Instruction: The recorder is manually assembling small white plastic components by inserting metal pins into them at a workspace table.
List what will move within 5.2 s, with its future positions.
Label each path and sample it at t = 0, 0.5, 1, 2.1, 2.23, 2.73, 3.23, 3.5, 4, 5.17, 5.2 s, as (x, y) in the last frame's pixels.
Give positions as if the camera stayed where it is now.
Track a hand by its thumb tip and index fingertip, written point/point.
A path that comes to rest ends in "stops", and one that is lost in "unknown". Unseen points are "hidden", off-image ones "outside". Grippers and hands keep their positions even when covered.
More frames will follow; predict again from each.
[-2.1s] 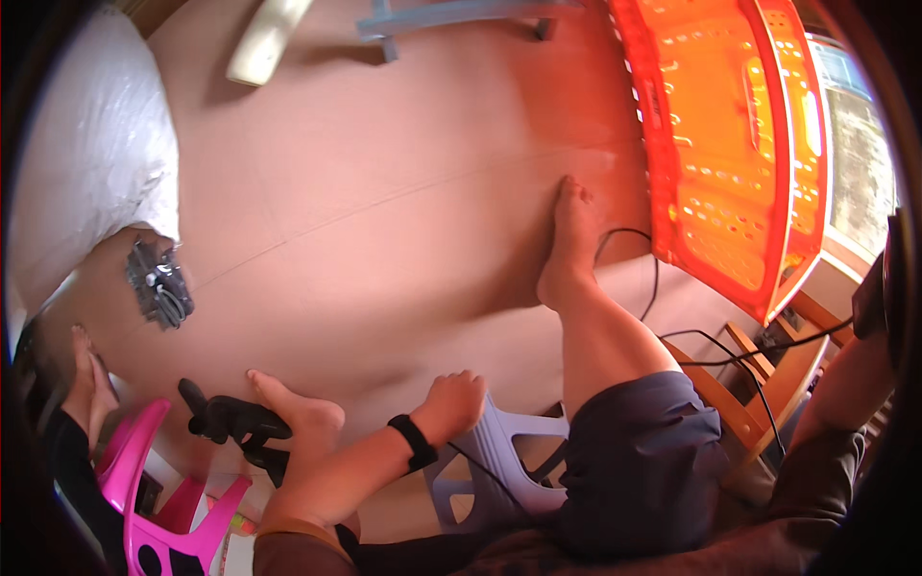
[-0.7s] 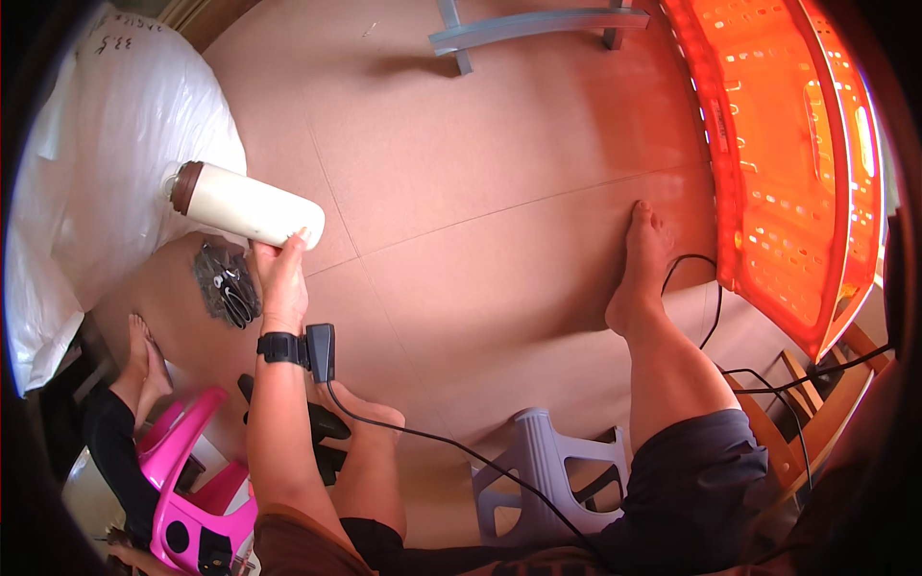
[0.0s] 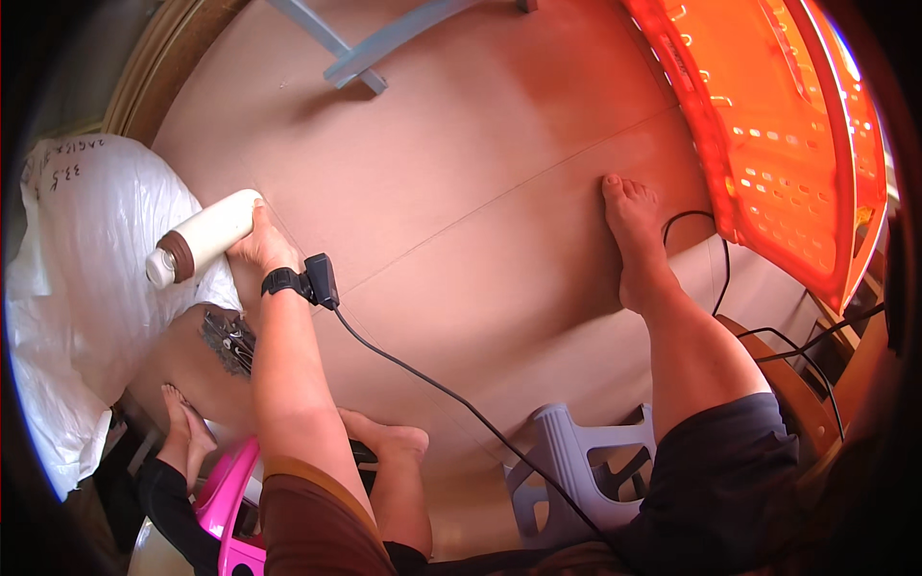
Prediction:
left hand: (259, 199)/(232, 217) (254, 203)/(235, 217) (274, 86)/(258, 73) (403, 383)/(406, 385) (434, 520)/(435, 521) (543, 465)/(547, 465) (489, 425)/(494, 419) (349, 433)/(352, 425) (328, 375)/(336, 360) (279, 480)/(293, 476) (253, 518)/(267, 517)
right hand: (615, 179)/(611, 183) (606, 182)/(606, 186) (619, 177)/(613, 198) (629, 175)/(606, 170) (667, 164)/(629, 154) unknown

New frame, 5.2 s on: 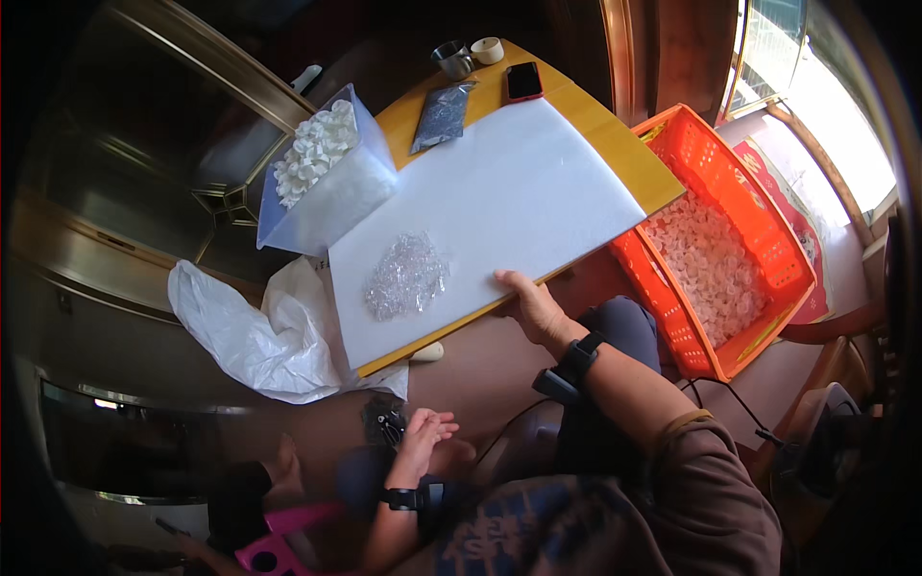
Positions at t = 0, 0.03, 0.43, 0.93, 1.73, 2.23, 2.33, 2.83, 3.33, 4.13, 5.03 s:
yellow table with white foam mat: (497, 202) (497, 202) (497, 202) (497, 202) (497, 202) (497, 202) (497, 202) (485, 214) (478, 233) (490, 243) (490, 243)
translucent bin of white plastic parts: (329, 173) (329, 173) (329, 173) (329, 173) (329, 173) (329, 173) (329, 173) (329, 173) (329, 173) (322, 180) (327, 149)
left hand: (437, 416)/(442, 418) (423, 417)/(428, 420) (386, 433)/(391, 435) (318, 401)/(322, 403) (350, 307)/(354, 301) (327, 382)/(328, 376) (335, 379)/(335, 372) (340, 359)/(354, 365) (334, 374)/(344, 386) (267, 238)/(271, 239) (266, 220)/(261, 214)
right hand: (499, 272)/(488, 274) (501, 270)/(490, 272) (507, 276)/(494, 274) (514, 303)/(506, 300) (729, 183)/(720, 189) (826, 93)/(809, 85) (845, 102)/(830, 93) (689, 147)/(690, 154) (686, 163)/(694, 157) (340, 129)/(374, 152) (412, 124)/(415, 118)

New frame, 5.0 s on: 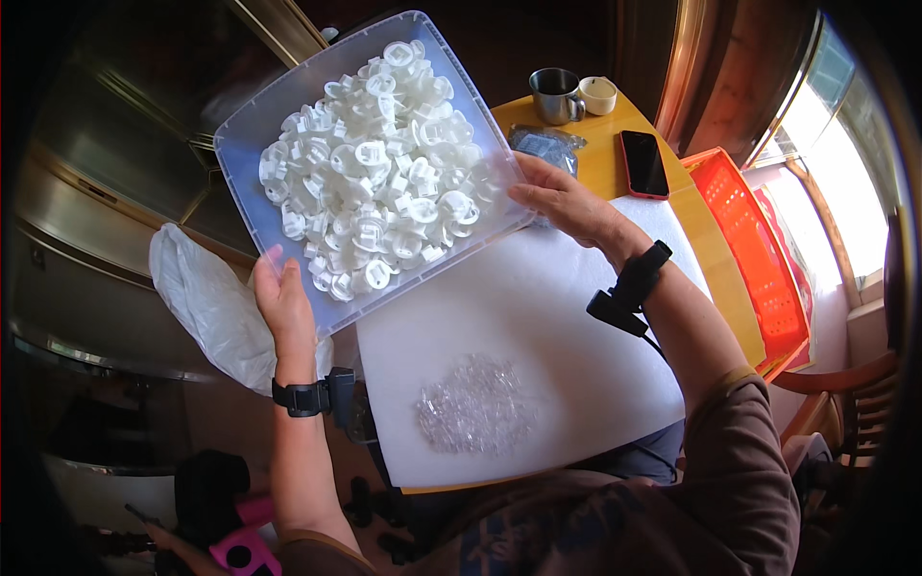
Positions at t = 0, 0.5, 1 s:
translucent bin of white plastic parts: (370, 170) (383, 161) (400, 159)
left hand: (290, 260)/(279, 245) (290, 237)/(280, 220) (312, 239)/(297, 219)
right hand: (508, 187)/(499, 161) (523, 179)/(510, 159) (556, 162)/(534, 165)

